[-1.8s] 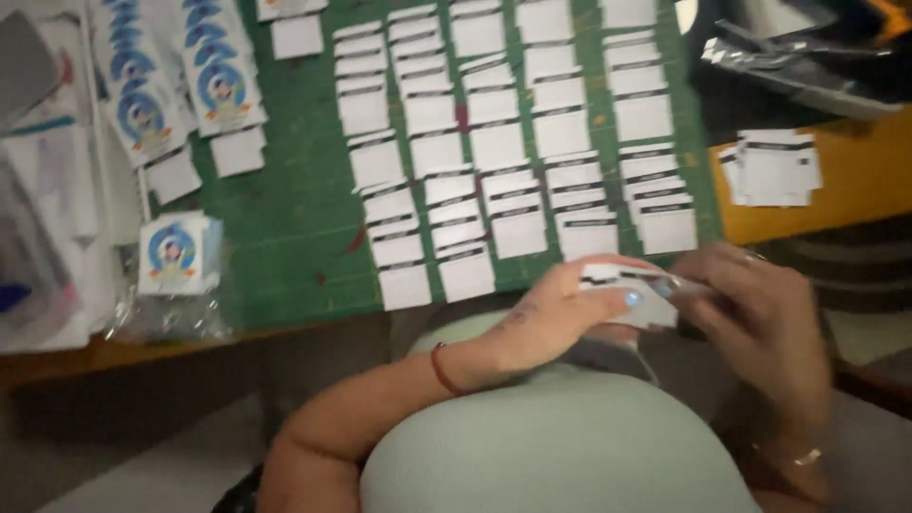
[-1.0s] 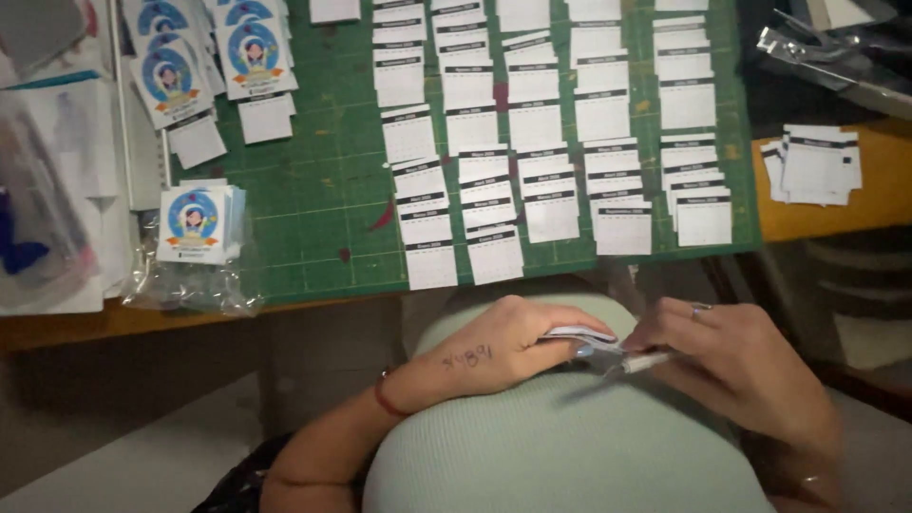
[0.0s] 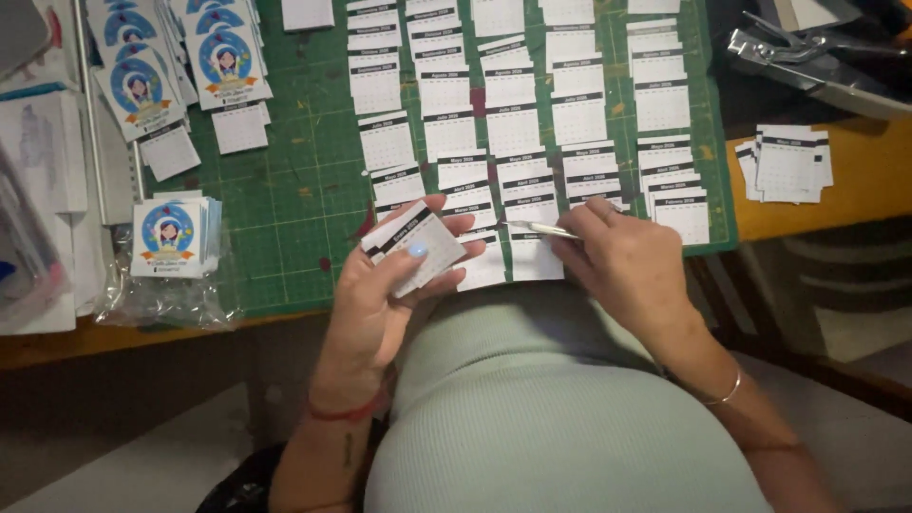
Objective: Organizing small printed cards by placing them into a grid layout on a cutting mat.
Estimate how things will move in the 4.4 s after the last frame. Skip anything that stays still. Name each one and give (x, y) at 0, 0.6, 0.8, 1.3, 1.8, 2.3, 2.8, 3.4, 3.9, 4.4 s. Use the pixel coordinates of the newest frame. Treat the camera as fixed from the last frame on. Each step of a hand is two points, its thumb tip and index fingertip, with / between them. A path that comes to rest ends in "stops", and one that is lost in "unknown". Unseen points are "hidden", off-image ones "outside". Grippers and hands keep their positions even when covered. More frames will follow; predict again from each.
stack of small calendar cards: (415, 248) (502, 241) (496, 245) (484, 247) (495, 256) (556, 308) (576, 274) (580, 270) (568, 284) (544, 280)
white craft knife: (542, 228) (715, 268) (695, 275) (605, 283) (632, 298) (628, 365) (770, 213) (818, 178) (630, 279) (675, 264)
small calendar card: (537, 258) (553, 244) stops
small calendar card: (604, 233) (604, 233) (604, 233) (604, 237) (629, 242) (618, 268) (734, 218) (799, 166) stops
left hand: (424, 248)/(441, 205) (526, 241)/(542, 210) (523, 250)/(534, 221) (511, 253)/(519, 223) (515, 263)/(521, 224) (570, 318)/(596, 276) (590, 280)/(616, 254) (594, 278)/(613, 247) (587, 291)/(599, 263) (552, 288)/(559, 260)
right hand: (553, 236)/(569, 231) (692, 255)/(690, 252) (675, 279)/(687, 251) (618, 269)/(616, 232) (653, 261)/(645, 245) (632, 322)/(626, 307) (768, 231)/(757, 235) (810, 188)/(822, 178) (609, 295)/(628, 274) (643, 270)/(647, 269)

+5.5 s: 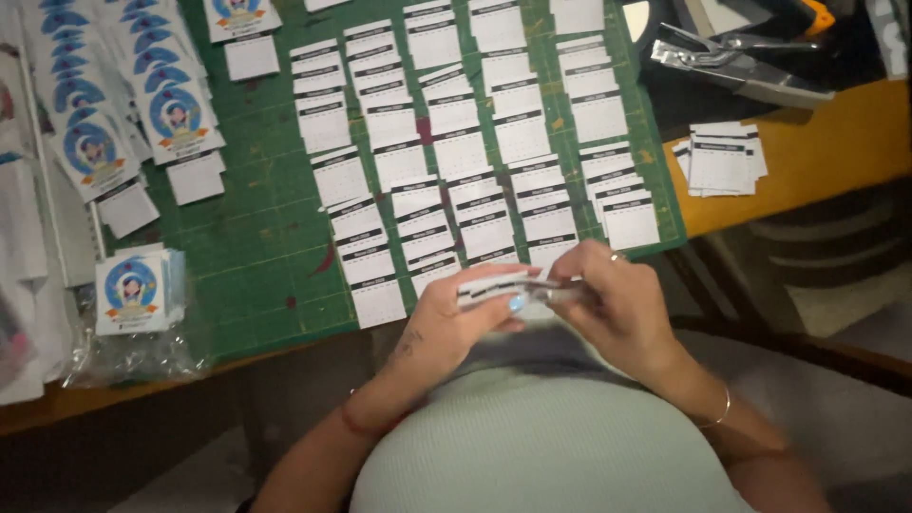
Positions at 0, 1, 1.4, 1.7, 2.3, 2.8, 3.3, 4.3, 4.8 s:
stack of small calendar cards: (499, 292) (527, 306) (530, 299) (525, 303) (524, 294) (536, 294) (530, 300) (541, 314) (537, 339)
white craft knife: (559, 286) (667, 220) (667, 236) (584, 308) (775, 116) (596, 294) (775, 126) (593, 327) (654, 198)
small calendar card: hidden hidden hidden (557, 320) (742, 146) (737, 154) hidden hidden hidden
small calendar card: hidden hidden hidden hidden hidden (569, 309) (724, 158) (715, 164) (715, 164)
small calendar card: hidden hidden hidden hidden hidden hidden hidden (583, 321) (600, 215)
left hand: (520, 303)/(524, 266) (528, 309)/(548, 289) (533, 299)/(553, 278) (540, 316)/(549, 289) (529, 297)/(561, 276) (555, 304)/(562, 279) (547, 299)/(577, 283) (558, 324)/(571, 301) (517, 326)/(542, 313)
right hand: (548, 302)/(547, 279) (650, 236)/(665, 231) (649, 241)/(665, 222) (573, 320)/(572, 299) (758, 132)/(743, 107) (585, 300)/(588, 273) (748, 149)/(766, 158) (589, 321)/(578, 308) (637, 209)/(625, 186)

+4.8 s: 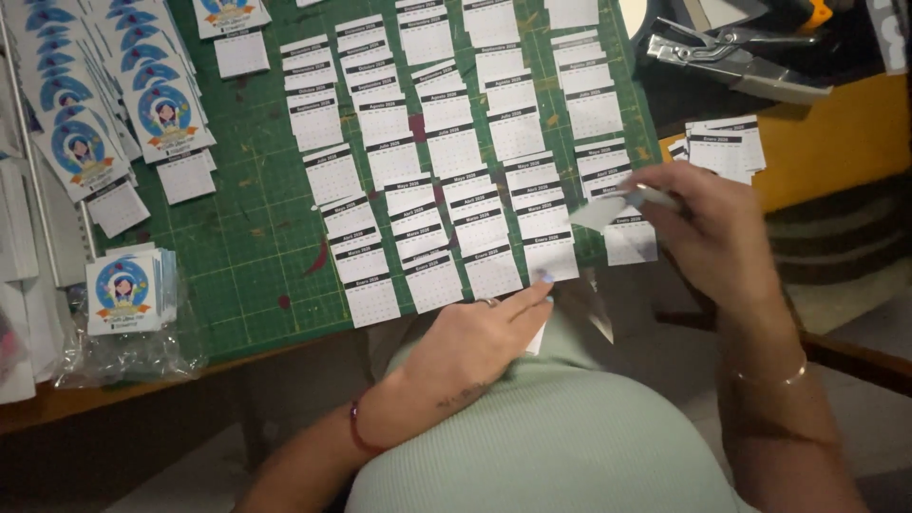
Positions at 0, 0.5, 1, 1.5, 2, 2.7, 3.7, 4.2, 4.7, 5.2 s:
stack of small calendar cards: (536, 339) (534, 344) (536, 346) (541, 347) (558, 335) (484, 333) (482, 347) stops
white craft knife: (656, 195) (607, 185) (577, 213) (586, 203) (609, 338) (550, 336) (536, 194) (523, 203) (494, 234) (502, 236)
small calendar card: (600, 212) (563, 198) (548, 227) (547, 230) (547, 230) (547, 230) hidden hidden hidden hidden
small calendar card: hidden hidden hidden hidden hidden (519, 333) (496, 213) (493, 226) (479, 247) (480, 249)
left hand: (516, 326)/(541, 312) (513, 323)/(534, 308) (513, 321)/(534, 310) (521, 324)/(545, 308) (585, 350)/(597, 331) (490, 340)/(518, 323) (459, 339)/(477, 338) (468, 345)/(480, 342) (470, 346)/(483, 341) (464, 343)/(483, 335)
right hand: (638, 206)/(626, 183) (604, 196)/(590, 172) (580, 222)/(564, 200) (582, 212)/(565, 187) (592, 349)/(596, 322) (544, 322)/(523, 313) (542, 203)/(524, 179) (536, 213)/(511, 190) (509, 234)/(485, 226) (515, 246)/(495, 229)

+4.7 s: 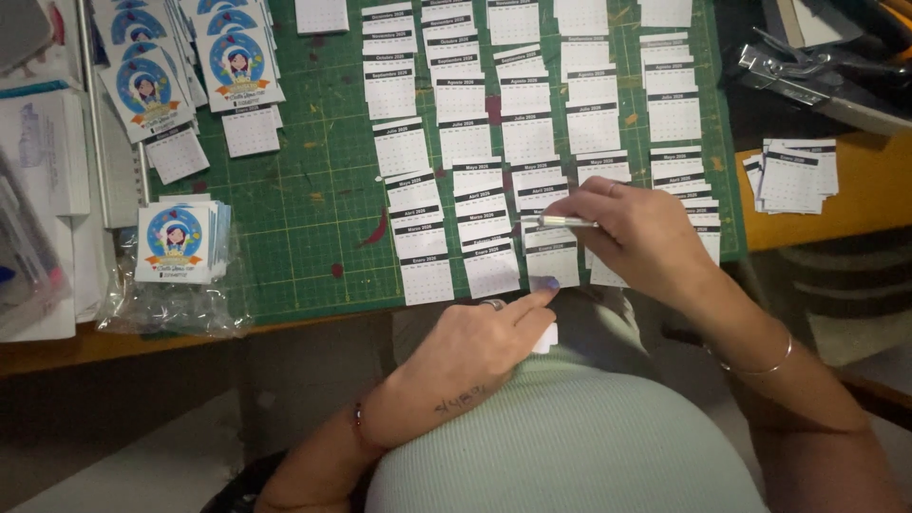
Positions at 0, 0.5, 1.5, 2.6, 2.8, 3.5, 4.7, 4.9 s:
stack of small calendar cards: (546, 338) (544, 337) (459, 318) (439, 347) (425, 352) (424, 352) (423, 353) (406, 322)
white craft knife: (563, 221) (569, 225) (517, 307) (518, 216) (484, 211) (462, 212) (456, 229) (478, 254)
small calendar card: hidden hidden (490, 322) (483, 234) (453, 226) (437, 224) (422, 250) (423, 248)
left hand: (537, 330)/(545, 327) (533, 326)/(549, 321) (472, 322)/(493, 302) (410, 355)/(450, 329) (396, 346)/(426, 337) (393, 341)/(414, 344) (394, 333)/(410, 344) (400, 334)/(416, 306)
right hand: (578, 223)/(555, 212) (581, 237)/(564, 217) (515, 310)/(513, 295) (531, 228)/(507, 203) (492, 217)/(468, 194) (475, 216)/(454, 188) (464, 233)/(447, 218) (483, 257)/(459, 241)

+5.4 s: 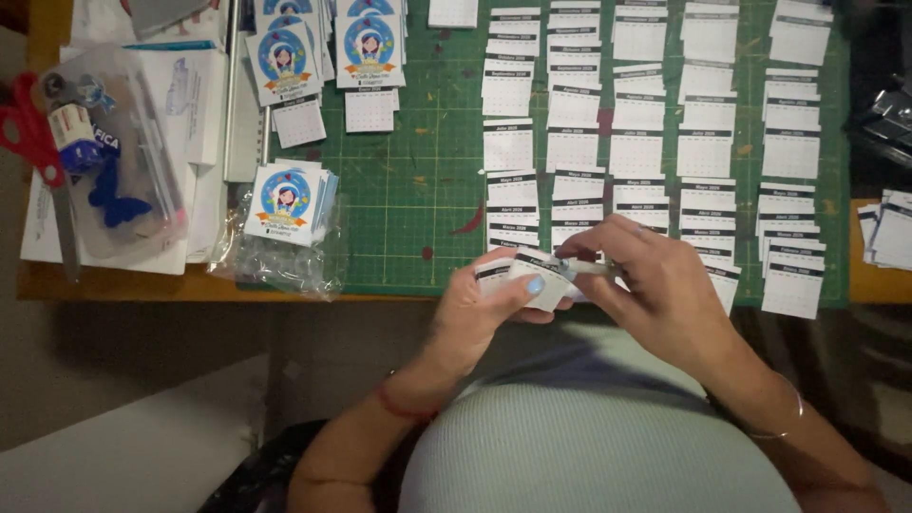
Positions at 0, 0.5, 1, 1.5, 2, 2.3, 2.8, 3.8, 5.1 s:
stack of small calendar cards: (513, 279) (551, 280) (605, 266) (709, 286) (707, 289) (708, 291) (693, 268) (752, 279) (713, 191)
white craft knife: (587, 266) (632, 264) (716, 269) outside outside (873, 268) (850, 253) (849, 136) (868, 154)
small calendar card: (542, 281) (595, 280) (658, 279) outside outside outside stops
small calendar card: hidden hidden hidden hidden hidden hidden (781, 269) (809, 157) hidden
left hand: (537, 286)/(523, 249) (567, 281)/(582, 256) (657, 286)/(656, 257) (737, 283)/(752, 273) (736, 291)/(747, 278) (748, 304)/(747, 280) (728, 279)/(715, 247) (758, 266)/(774, 253) (749, 199)/(748, 177)
right hand: (586, 274)/(570, 255) (629, 271)/(615, 252) (703, 281)/(705, 259) outside outside (870, 280)/(848, 262) (827, 264)/(814, 247) (868, 164)/(846, 138) (835, 170)/(822, 174)

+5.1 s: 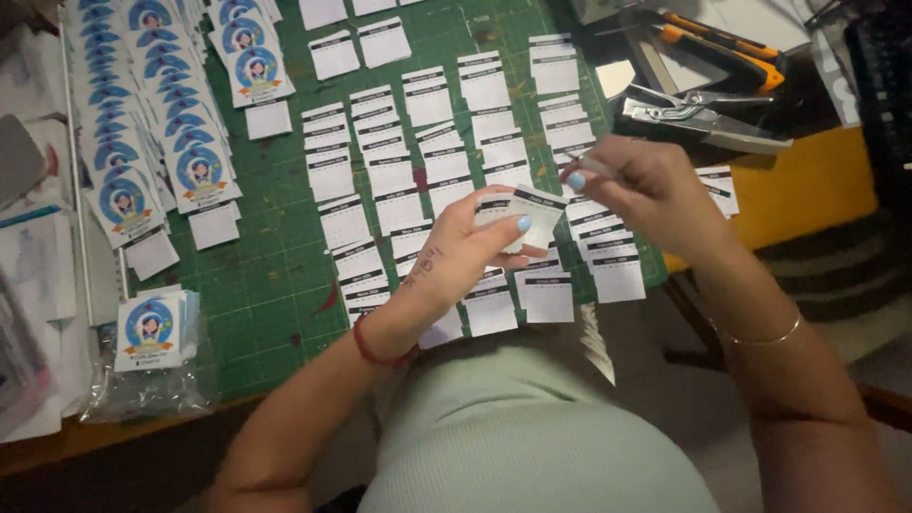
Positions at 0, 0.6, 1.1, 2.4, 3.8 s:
stack of small calendar cards: (502, 222) (484, 256) (514, 273) (513, 275) (403, 249)
white craft knife: (593, 165) (583, 122) (565, 148) (532, 164) (449, 187)
small calendar card: (537, 217) (549, 157) (534, 175) (514, 199) hidden
left hand: (523, 223)/(530, 201) (482, 266)/(510, 254) (496, 279)/(519, 260) (505, 274)/(523, 262) (418, 245)/(407, 209)
right hand: (575, 183)/(571, 188) (575, 138)/(566, 136) (568, 173)/(554, 154) (528, 183)/(525, 154) (442, 205)/(465, 202)

